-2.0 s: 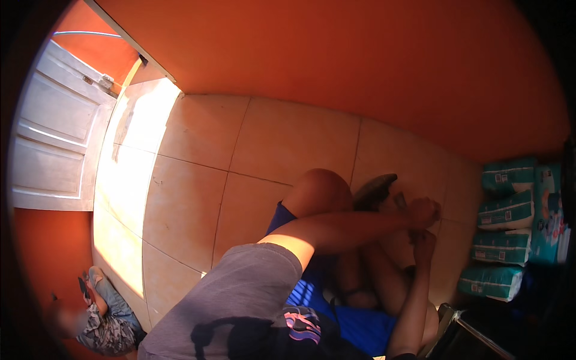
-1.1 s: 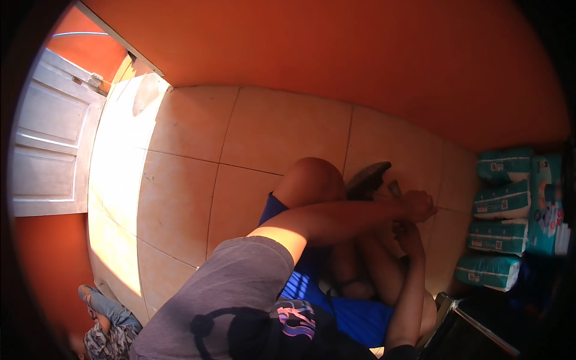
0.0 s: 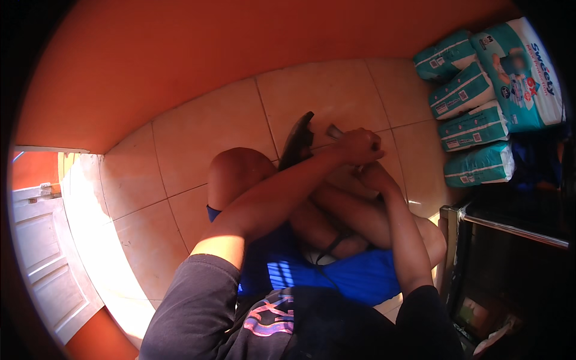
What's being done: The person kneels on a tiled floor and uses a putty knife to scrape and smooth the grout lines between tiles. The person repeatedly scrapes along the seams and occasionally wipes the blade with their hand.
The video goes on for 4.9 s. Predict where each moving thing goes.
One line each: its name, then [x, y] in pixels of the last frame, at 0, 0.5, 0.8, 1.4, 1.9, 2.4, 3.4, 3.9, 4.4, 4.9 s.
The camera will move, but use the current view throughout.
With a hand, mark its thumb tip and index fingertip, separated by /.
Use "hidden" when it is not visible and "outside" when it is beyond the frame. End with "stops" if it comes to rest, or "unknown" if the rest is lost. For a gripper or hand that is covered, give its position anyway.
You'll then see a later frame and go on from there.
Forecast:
putty knife: [338, 136] [356, 145] [354, 143] [345, 137] [361, 152] [383, 139] [344, 106] [339, 82] [339, 82] [345, 87]
left hand: [381, 155]/[372, 151] [371, 197]/[372, 192] [362, 186]/[362, 177] [360, 168]/[357, 158] [358, 151]/[354, 134] [362, 143]/[356, 138] [356, 232]/[353, 233] [344, 228]/[339, 231] [343, 242]/[341, 243] [342, 216]/[339, 215]
right hand: [354, 168]/[354, 161] [369, 164]/[377, 150] [368, 166]/[367, 150] [364, 155]/[366, 147] [354, 156]/[357, 156] [380, 146]/[383, 138] [340, 99]/[346, 85] [336, 74]/[343, 68] [335, 75]/[340, 69] [341, 80]/[352, 71]

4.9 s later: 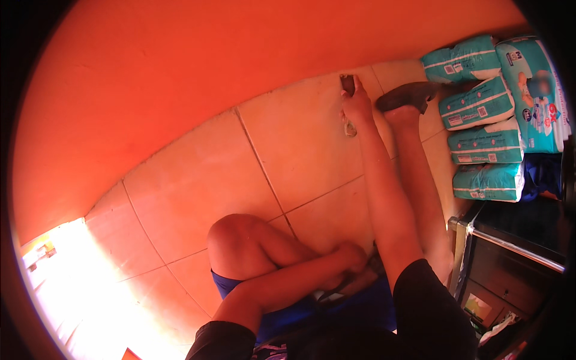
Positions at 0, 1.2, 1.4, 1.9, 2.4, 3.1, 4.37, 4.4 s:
putty knife: [347, 99] [344, 96] [340, 96] [338, 96] [336, 98] [333, 97] [314, 106] [312, 107]
left hand: [362, 272]/[357, 268] [368, 254]/[359, 262] [365, 254]/[356, 261] [363, 261]/[352, 267] [368, 258]/[365, 257] [369, 259]/[358, 262] [369, 252]/[370, 247] [370, 251]/[372, 246]
right hand: [342, 91]/[354, 77] [340, 89]/[352, 71] [333, 89]/[345, 72] [333, 89]/[346, 72] [329, 92]/[342, 74] [329, 93]/[340, 74] [310, 105]/[322, 83] [310, 105]/[321, 84]

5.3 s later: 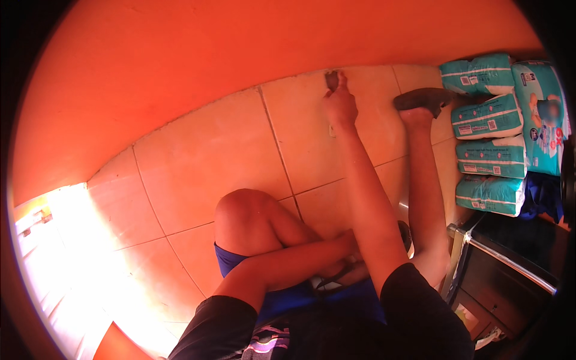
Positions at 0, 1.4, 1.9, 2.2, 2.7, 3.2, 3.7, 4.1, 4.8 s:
putty knife: [332, 94] [378, 85] [378, 85] [378, 85] [382, 86] [377, 86] [374, 85] stops
left hand: [384, 240]/[392, 231] [363, 250]/[359, 249] [370, 257]/[361, 254] [370, 254]/[361, 253] [376, 259]/[365, 257] [364, 254]/[357, 257] [361, 253]/[354, 261] [364, 259]/[353, 262] [357, 259]/[351, 260]
right hand: [330, 92]/[344, 74] [375, 76]/[388, 67] [375, 77]/[388, 69] [372, 78]/[386, 70] [377, 76]/[390, 69] [371, 77]/[383, 68] stops

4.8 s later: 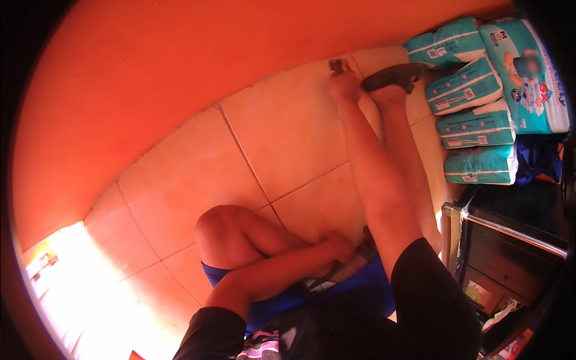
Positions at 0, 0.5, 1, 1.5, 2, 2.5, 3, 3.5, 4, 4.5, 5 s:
putty knife: [337, 78] [336, 78] [335, 79] [330, 80] [313, 82] [313, 91] [322, 90] [257, 154] [336, 163] [331, 156] [342, 145]
left hand: [349, 255]/[344, 257] [354, 258]/[346, 257] [351, 255]/[345, 258] [353, 253]/[345, 256] [348, 251]/[342, 252] [353, 248]/[345, 255] [349, 245]/[340, 254] [365, 232]/[374, 232] [333, 218]/[327, 211] [145, 243]/[142, 249] [146, 235]/[142, 257]
right hand: [332, 72]/[344, 59] [331, 71]/[343, 60] [327, 71]/[339, 58] [323, 73]/[335, 60] [307, 77]/[320, 62] [305, 86]/[316, 68] [311, 81]/[324, 67] [250, 160]/[249, 133] [328, 166]/[332, 146] [324, 160]/[335, 139] [332, 152]/[347, 138]

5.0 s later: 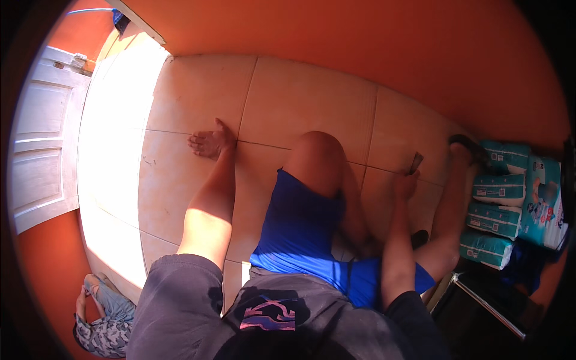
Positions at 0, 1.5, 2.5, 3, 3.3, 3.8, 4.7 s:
putty knife: [412, 171] [308, 83] [281, 67] [285, 68] [271, 69] [248, 86] [376, 160]
right hand: [404, 170]/[417, 169] [317, 88]/[303, 79] [286, 70]/[272, 63] [287, 72]/[273, 64] [277, 72]/[264, 65] [253, 93]/[244, 80] [368, 164]/[373, 157]

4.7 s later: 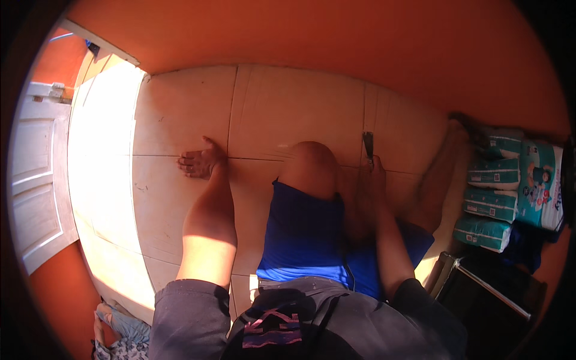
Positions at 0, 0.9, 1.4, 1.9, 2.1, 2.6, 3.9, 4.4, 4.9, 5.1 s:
putty knife: [371, 159] [339, 141] [335, 142] [339, 143] [344, 142] [351, 143] [352, 145] [351, 141] [354, 147] [348, 140]
left hand: [203, 137]/[179, 155] [187, 133]/[172, 154] [187, 131]/[170, 151] [191, 137]/[171, 154] [186, 138]/[174, 154] [199, 140]/[177, 159] [203, 139]/[180, 156] [194, 142]/[174, 158] [202, 138]/[180, 155] [189, 140]/[169, 158]
right hand: [364, 165]/[367, 157] [340, 157]/[339, 142] [335, 155]/[336, 141] [341, 157]/[343, 142] [344, 158]/[346, 141] [347, 159]/[352, 145] [352, 159]/[357, 147] [348, 156]/[354, 145] [351, 162]/[358, 148] [344, 156]/[351, 143]

